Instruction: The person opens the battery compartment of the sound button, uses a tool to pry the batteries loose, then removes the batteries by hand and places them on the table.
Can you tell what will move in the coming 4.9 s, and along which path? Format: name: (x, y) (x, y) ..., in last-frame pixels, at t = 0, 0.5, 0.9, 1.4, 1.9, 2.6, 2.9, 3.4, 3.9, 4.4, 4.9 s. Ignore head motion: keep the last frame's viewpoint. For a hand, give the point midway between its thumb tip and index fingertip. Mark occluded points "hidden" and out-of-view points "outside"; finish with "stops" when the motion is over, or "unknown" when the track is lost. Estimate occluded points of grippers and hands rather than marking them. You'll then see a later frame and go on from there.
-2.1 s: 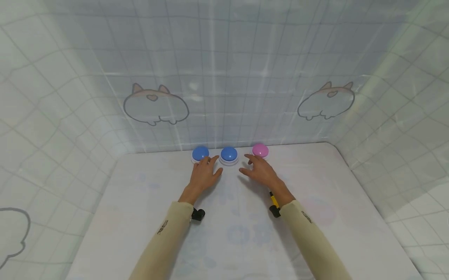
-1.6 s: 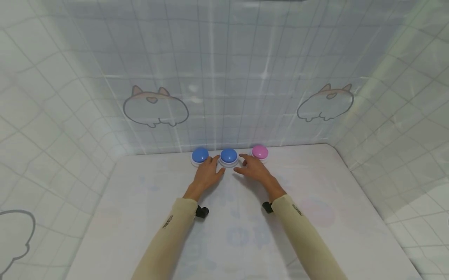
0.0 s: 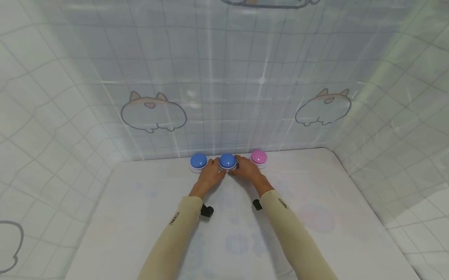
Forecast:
blue sound button with white base: (227, 163) (228, 162) (228, 162) (229, 165) (229, 169) (230, 177) (231, 180) (231, 183) (232, 183) (233, 184) (233, 187)
left hand: (215, 165) (215, 165) (215, 166) (217, 167) (217, 173) (217, 181) (218, 183) stops
right hand: (224, 166) (225, 166) (225, 166) (226, 167) (227, 172) (228, 183) (230, 186) (231, 188) (233, 189) (234, 190) (236, 191)

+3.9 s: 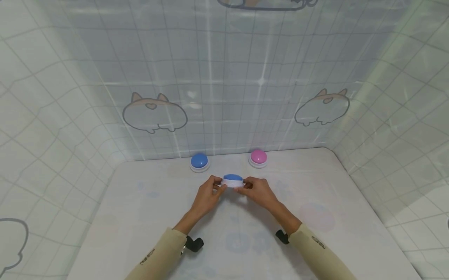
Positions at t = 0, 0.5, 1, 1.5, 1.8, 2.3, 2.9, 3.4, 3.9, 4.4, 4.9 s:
blue sound button with white base: (232, 182) (233, 183) (233, 187) (233, 190) (233, 191) (233, 194) stops
small white battery cover: hidden hidden (234, 192) (235, 196) (235, 196) (235, 198) stops
left hand: (218, 185) (218, 185) (218, 186) (219, 186) (220, 187) (224, 193) (226, 197) stops
right hand: (233, 189) (234, 189) (236, 190) (237, 190) (237, 191) (237, 193) (235, 192) (236, 193) (236, 192) (233, 198) (232, 203)

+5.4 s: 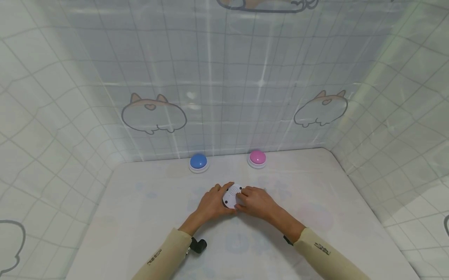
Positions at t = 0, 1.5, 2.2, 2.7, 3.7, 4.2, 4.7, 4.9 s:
small white battery cover: (233, 202) (233, 202) (233, 201) (233, 202) (234, 202) (236, 199) (253, 196) (264, 195)
right hand: (232, 205) (232, 205) (232, 206) (231, 208) (233, 208) (235, 205) (250, 200) (260, 198)

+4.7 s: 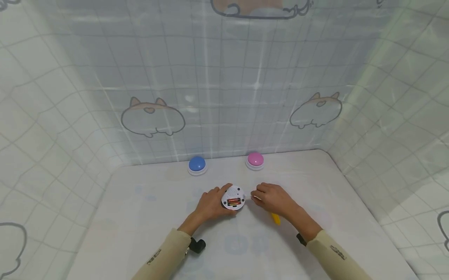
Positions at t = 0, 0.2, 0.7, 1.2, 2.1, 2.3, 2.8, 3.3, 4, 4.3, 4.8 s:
small white battery cover: (250, 196) (261, 196) (278, 194) (282, 191) (282, 192) (282, 192) (282, 193) (282, 193) hidden hidden hidden
yellow-handled screwdriver: (275, 217) (275, 217) (275, 217) (275, 217) (275, 217) (275, 217) (275, 217) (272, 209) (270, 201) (272, 194) (264, 197)
right hand: (247, 200) (257, 199) (273, 196) (282, 196) (282, 198) (283, 198) (274, 205) (268, 216) (268, 206) (269, 199) (260, 201)

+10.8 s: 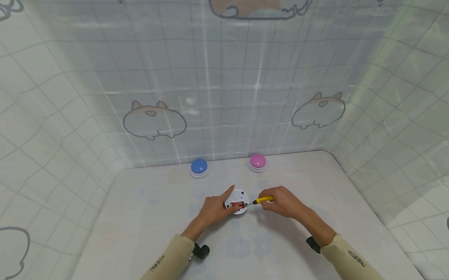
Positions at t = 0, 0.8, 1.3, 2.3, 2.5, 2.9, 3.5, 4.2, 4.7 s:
yellow-handled screwdriver: (260, 201) (262, 200) (261, 200) (262, 200) (262, 201) (262, 201) (262, 202) (266, 207) (270, 207)
right hand: (254, 204) (257, 204) (256, 205) (255, 204) (255, 204) (255, 204) (256, 205) (263, 211) (266, 212)

